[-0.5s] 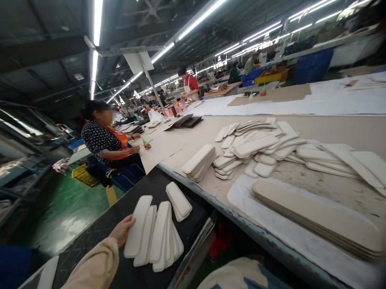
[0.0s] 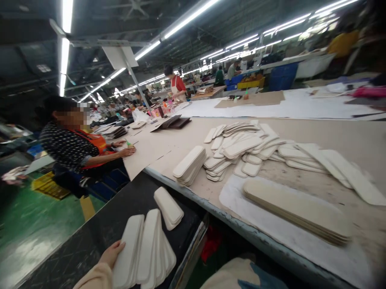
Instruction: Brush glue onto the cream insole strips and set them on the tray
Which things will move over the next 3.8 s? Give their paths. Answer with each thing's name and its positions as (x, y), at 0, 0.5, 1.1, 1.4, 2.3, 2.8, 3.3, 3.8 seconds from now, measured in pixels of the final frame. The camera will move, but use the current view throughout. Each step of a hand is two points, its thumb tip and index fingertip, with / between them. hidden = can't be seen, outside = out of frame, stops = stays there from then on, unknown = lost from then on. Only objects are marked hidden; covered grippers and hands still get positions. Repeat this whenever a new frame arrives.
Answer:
yellow-handled glue brush: hidden hidden (289, 191) (274, 184) (373, 224) (301, 193) (285, 196) (353, 224)

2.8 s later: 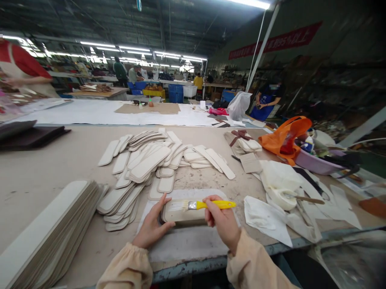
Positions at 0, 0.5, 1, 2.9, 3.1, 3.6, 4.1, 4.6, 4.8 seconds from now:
yellow-handled glue brush: (208, 205) (199, 210) (235, 210) (286, 189) (288, 184) (291, 188) (294, 187) (289, 187) (282, 185)
thin cream insert strip: hidden hidden hidden (235, 163) (235, 163) (222, 157) (220, 157) (248, 156) (259, 177)
left hand: (172, 220)/(165, 194) (172, 220)/(166, 195) (170, 218)/(166, 195) (169, 206)/(173, 190) (206, 178)/(202, 176) (236, 178)/(232, 175) (234, 177)/(230, 173) (242, 153)/(238, 154) (244, 174)/(235, 168)
right hand: (208, 199)/(206, 205) (196, 206)/(194, 211) (233, 205)/(231, 209) (282, 190)/(274, 185) (284, 182)/(275, 178) (285, 187)/(278, 182) (288, 188)/(282, 183) (279, 186)/(278, 182) (271, 189)/(274, 183)

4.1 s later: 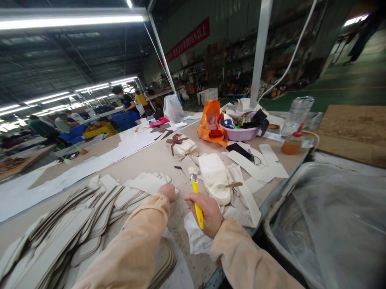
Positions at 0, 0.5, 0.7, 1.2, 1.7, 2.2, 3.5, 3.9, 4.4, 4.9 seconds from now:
yellow-handled glue brush: (197, 198) (195, 199) (187, 202) (173, 266) (157, 237) (156, 235) (147, 277) (165, 242) (165, 237) (156, 249)
thin cream insert strip: (151, 185) (150, 184) (134, 228) outside outside outside outside outside outside outside
cream insole strip: (166, 257) (166, 257) (166, 257) (166, 257) (166, 257) (166, 257) (166, 257) outside outside outside
left hand: (177, 195)/(174, 192) (139, 186)/(140, 187) (94, 252)/(101, 237) outside outside outside outside outside outside outside
right hand: (190, 205)/(184, 202) (186, 204)/(183, 200) (177, 216)/(178, 206) (163, 284)/(172, 285) (143, 255)/(152, 248) (144, 250)/(151, 242) outside (158, 257)/(157, 249) (159, 257)/(156, 244) (147, 274)/(150, 268)

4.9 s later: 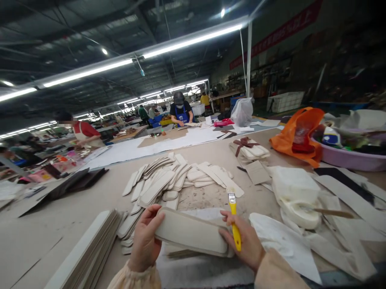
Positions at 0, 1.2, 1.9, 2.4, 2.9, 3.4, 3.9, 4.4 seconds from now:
yellow-handled glue brush: (234, 218) (257, 281) outside outside outside outside (231, 241) (246, 212)
thin cream insert strip: (192, 232) outside outside outside outside outside outside outside
cream insole strip: (192, 234) outside outside outside outside outside outside outside
left hand: (165, 212)/(160, 207) (207, 245)/(201, 238) (161, 225)/(160, 217) (142, 236)/(144, 226) (133, 265)/(153, 247) (140, 246)/(155, 235) (196, 272)/(206, 270) outside
right hand: (225, 230)/(228, 227) outside outside unknown

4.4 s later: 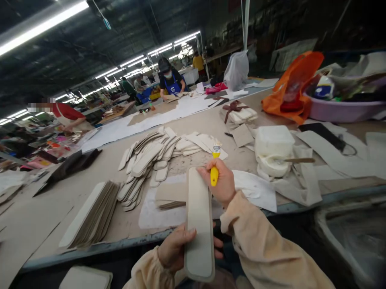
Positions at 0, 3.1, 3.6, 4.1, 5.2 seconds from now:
yellow-handled glue brush: (215, 166) (223, 190) (209, 190) (211, 184) (174, 184)
thin cream insert strip: (199, 222) (138, 159) (144, 163) stops
cream insole strip: (199, 224) (138, 159) (144, 164) stops
cream insole strip: (172, 193) (181, 192) stops
left hand: (197, 231)/(214, 227) (137, 151)/(138, 151) (164, 204)/(162, 180) (166, 205)/(161, 185) (165, 205)/(155, 183)
right hand: (202, 170)/(209, 171) (211, 197)/(214, 200) (201, 205)/(205, 201) (203, 190)/(205, 188) (171, 180)/(175, 185)

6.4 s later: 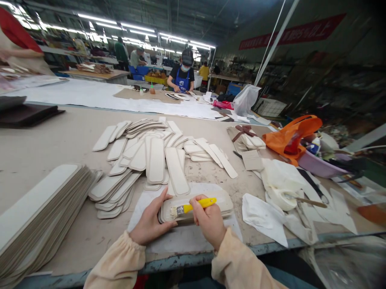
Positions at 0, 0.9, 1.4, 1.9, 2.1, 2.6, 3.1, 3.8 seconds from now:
yellow-handled glue brush: (194, 206) (247, 200) (176, 226) (196, 203) (219, 201) (248, 200) (236, 219) (290, 197)
left hand: (174, 221)/(166, 188) (173, 218)/(167, 189) (172, 218)/(164, 187) (173, 220)/(164, 188) (172, 220)/(169, 192) (173, 216)/(168, 189) (173, 219)/(168, 190) (187, 171)/(193, 169)
right hand: (193, 200)/(191, 207) (239, 198)/(237, 198) (173, 226)/(175, 225) (198, 194)/(196, 203) (215, 193)/(213, 200) (245, 194)/(242, 203) (231, 214)/(224, 216) (288, 197)/(280, 192)

